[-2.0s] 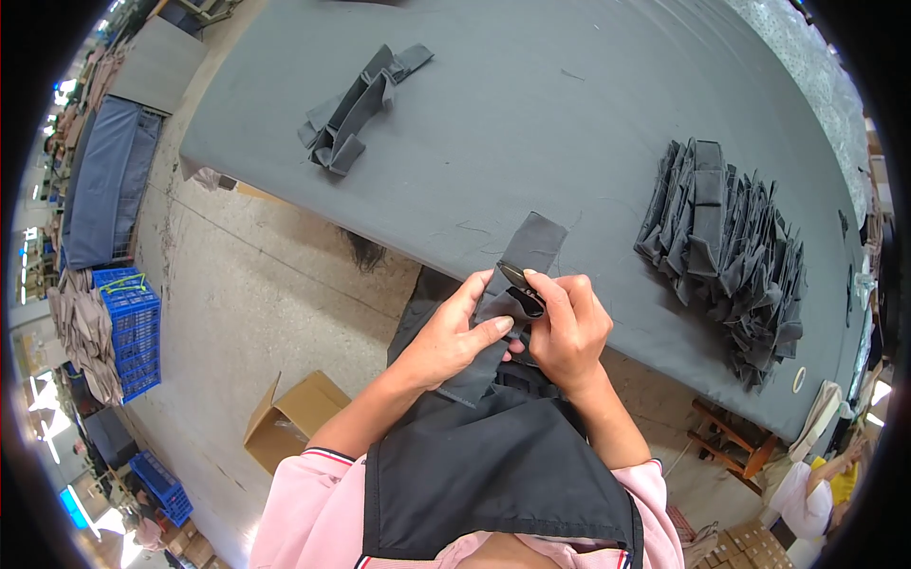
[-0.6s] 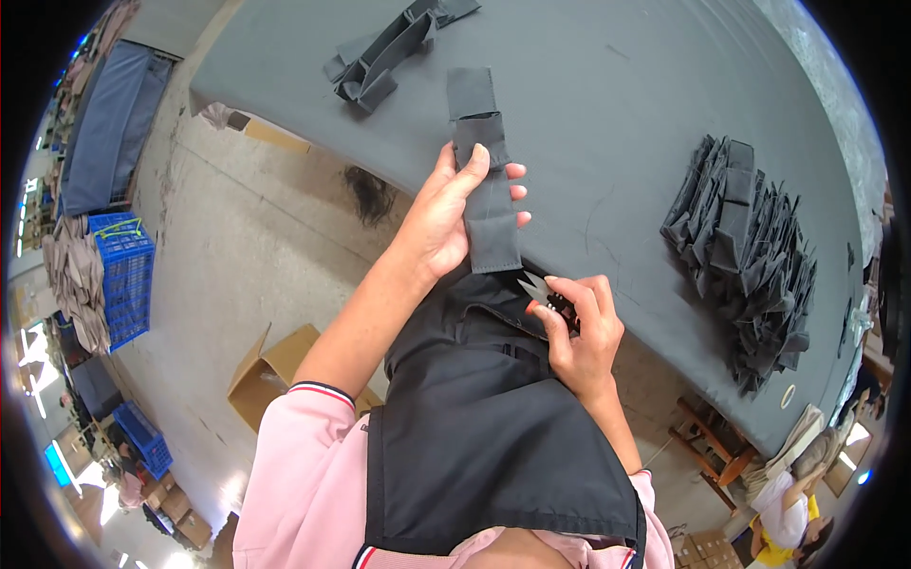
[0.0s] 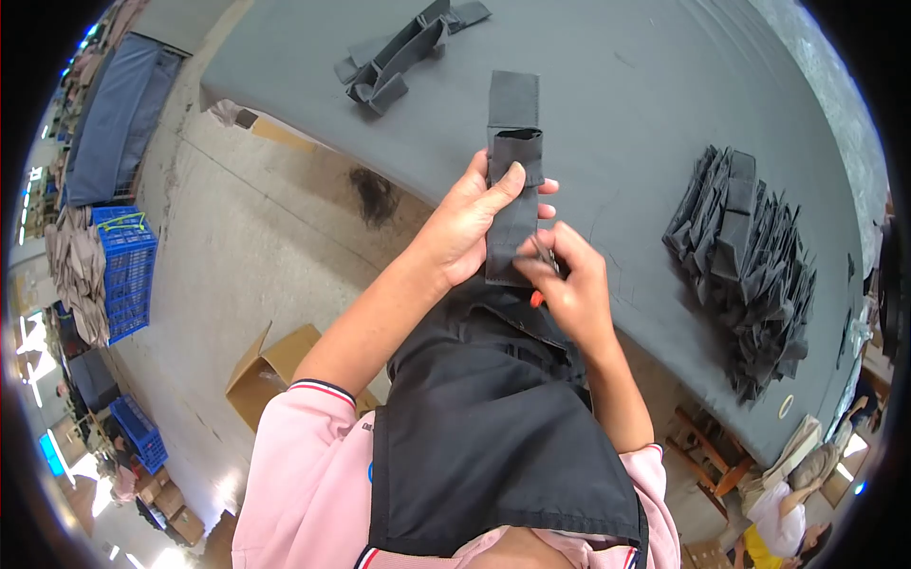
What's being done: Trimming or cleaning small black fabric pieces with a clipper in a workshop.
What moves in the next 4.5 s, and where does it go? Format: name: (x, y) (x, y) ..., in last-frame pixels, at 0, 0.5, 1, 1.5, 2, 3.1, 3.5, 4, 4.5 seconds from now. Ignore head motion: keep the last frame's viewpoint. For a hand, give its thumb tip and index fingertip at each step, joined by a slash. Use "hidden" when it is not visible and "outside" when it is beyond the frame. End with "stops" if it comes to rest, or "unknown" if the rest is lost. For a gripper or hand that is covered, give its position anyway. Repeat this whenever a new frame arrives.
dark gray fabric strip: (514, 178) (505, 189) (499, 197) (502, 207) (508, 207) (521, 274) (530, 271) (521, 284) (510, 288)
thread clipper: (548, 259) (495, 334) (546, 291) (555, 288) (535, 290) (584, 270) (614, 271) (568, 258) (558, 307)
left hand: (515, 157)/(526, 162) (517, 157)/(511, 146) (508, 165)/(505, 159) (512, 177)/(509, 168) (512, 176)/(511, 165) (517, 291)/(503, 221) (519, 284)/(508, 248) (527, 317)/(497, 290) (522, 304)/(517, 273)
right hand: (522, 275)/(525, 246) (507, 323)/(501, 309) (535, 301)/(548, 273) (546, 295)/(560, 274) (534, 301)/(543, 282) (554, 258)/(563, 247) (593, 244)/(587, 247) (548, 231)/(542, 238) (549, 317)/(563, 295)

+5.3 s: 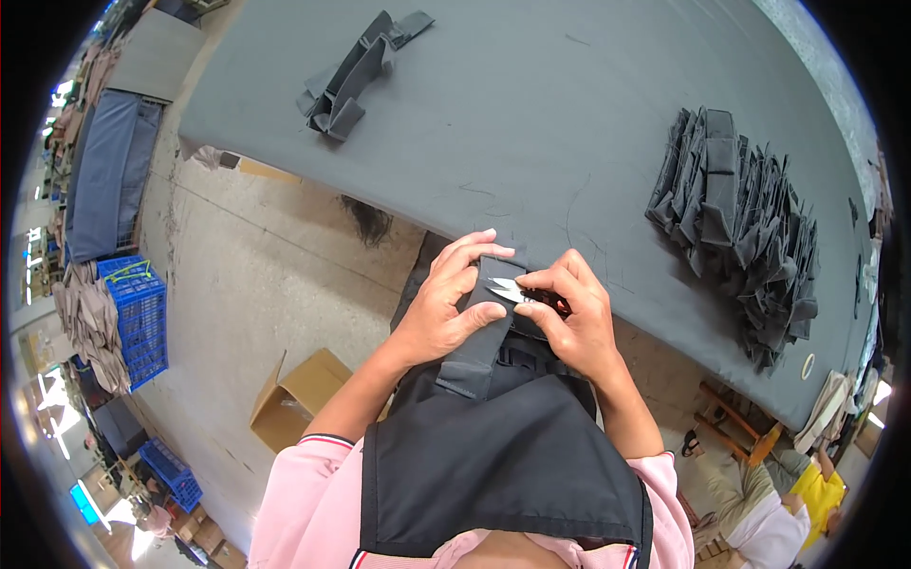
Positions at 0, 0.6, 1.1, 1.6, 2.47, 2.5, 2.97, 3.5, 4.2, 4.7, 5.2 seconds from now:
dark gray fabric strip: (488, 299) (470, 257) (496, 231) (504, 253) (511, 247) (510, 247) (508, 262) (515, 281) (521, 269) (526, 270) (531, 272)
thread clipper: (527, 294) (557, 340) (498, 341) (549, 250) (561, 244) (560, 243) (569, 252) (551, 266) (581, 288) (567, 276) (589, 286)
left hand: (510, 320)/(500, 290) (475, 227)/(463, 245) (500, 180)/(511, 194) (469, 195)/(468, 178) (525, 242)/(520, 240) (525, 242)/(519, 241) (525, 267)/(517, 259) (524, 294)/(524, 282) (533, 278)/(533, 256) unknown
right hand: (522, 307)/(526, 282) (520, 349)/(533, 311) (488, 321)/(488, 297) (533, 228)/(535, 243) (554, 248)/(566, 231) (555, 246)/(566, 231) (565, 261)/(571, 236) (551, 280)/(546, 260) (575, 296)/(588, 268) (562, 282)/(576, 264) (574, 280)/(587, 263)

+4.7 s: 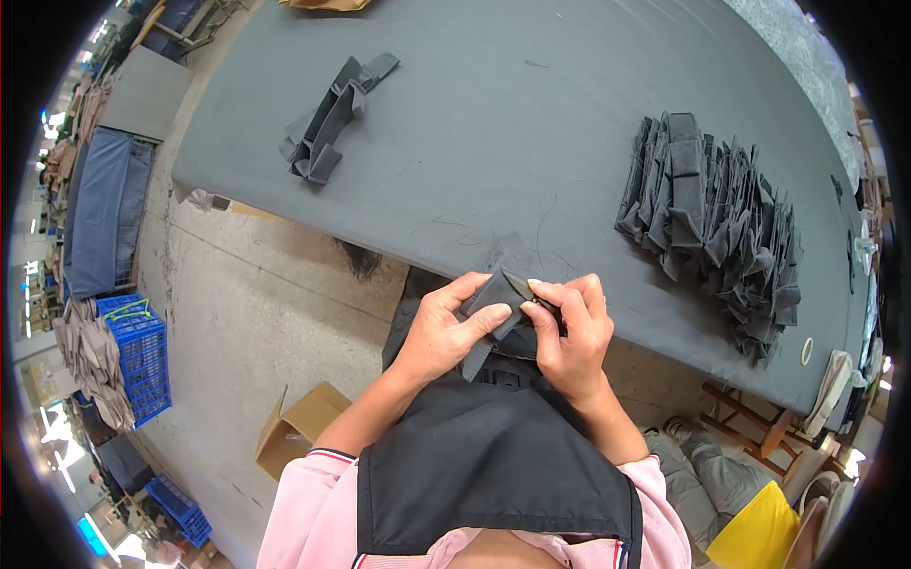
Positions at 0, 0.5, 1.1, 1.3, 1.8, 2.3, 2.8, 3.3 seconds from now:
dark gray fabric strip: (494, 293) (499, 294) (460, 305) (468, 294) (506, 289) (498, 294) stops
thread clipper: (532, 294) (553, 302) (516, 288) (502, 311) (544, 240) (552, 314) (546, 308) (545, 311)
right hand: (529, 301)/(538, 282) (539, 297)/(548, 280) (518, 301)/(519, 276) (504, 310)/(497, 266) (525, 236)/(524, 249) (541, 323)/(550, 303) stops

